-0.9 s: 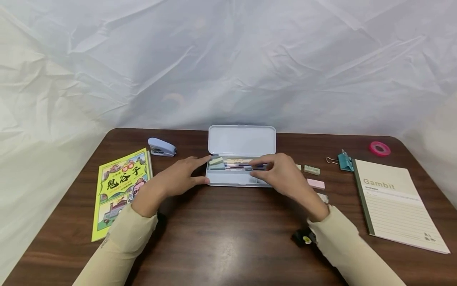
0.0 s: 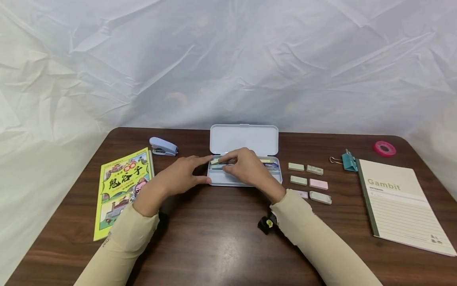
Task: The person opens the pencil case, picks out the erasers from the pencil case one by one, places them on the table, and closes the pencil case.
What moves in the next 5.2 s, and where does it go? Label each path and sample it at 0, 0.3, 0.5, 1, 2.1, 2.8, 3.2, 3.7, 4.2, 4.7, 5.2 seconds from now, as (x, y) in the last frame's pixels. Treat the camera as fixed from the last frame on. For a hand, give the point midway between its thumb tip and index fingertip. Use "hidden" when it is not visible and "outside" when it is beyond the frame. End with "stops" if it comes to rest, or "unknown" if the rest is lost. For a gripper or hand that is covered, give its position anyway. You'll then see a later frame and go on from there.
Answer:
light blue eraser: (218, 167) (218, 166) (218, 166) (218, 167) (287, 191) (302, 205) (302, 208) stops
right hand: (221, 166) (221, 166) (221, 166) (221, 166) (292, 192) (307, 209) (307, 214) (304, 214) (257, 183) (230, 165) (222, 159)

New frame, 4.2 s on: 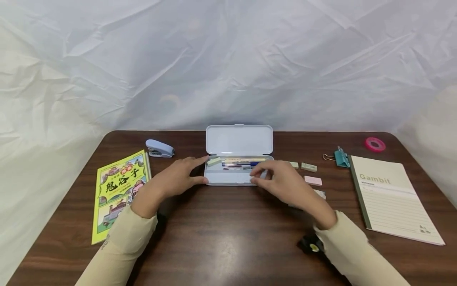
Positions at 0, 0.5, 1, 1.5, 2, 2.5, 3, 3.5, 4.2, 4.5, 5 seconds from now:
pale green eraser: (214, 161) (214, 161) (214, 161) (214, 162) (220, 159) (251, 166) (305, 189) (319, 204) (320, 207) stops
right hand: (253, 181) (227, 164) (218, 159) (216, 162) (223, 160) (255, 169) (309, 193) (326, 207) (325, 214) (324, 214) (304, 177)

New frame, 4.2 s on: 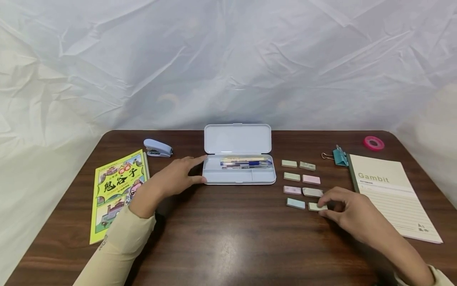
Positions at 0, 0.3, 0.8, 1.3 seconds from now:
left hand: (208, 169) (208, 168) (208, 166) (207, 131)
right hand: (323, 214) (322, 213) (302, 176) (275, 133)

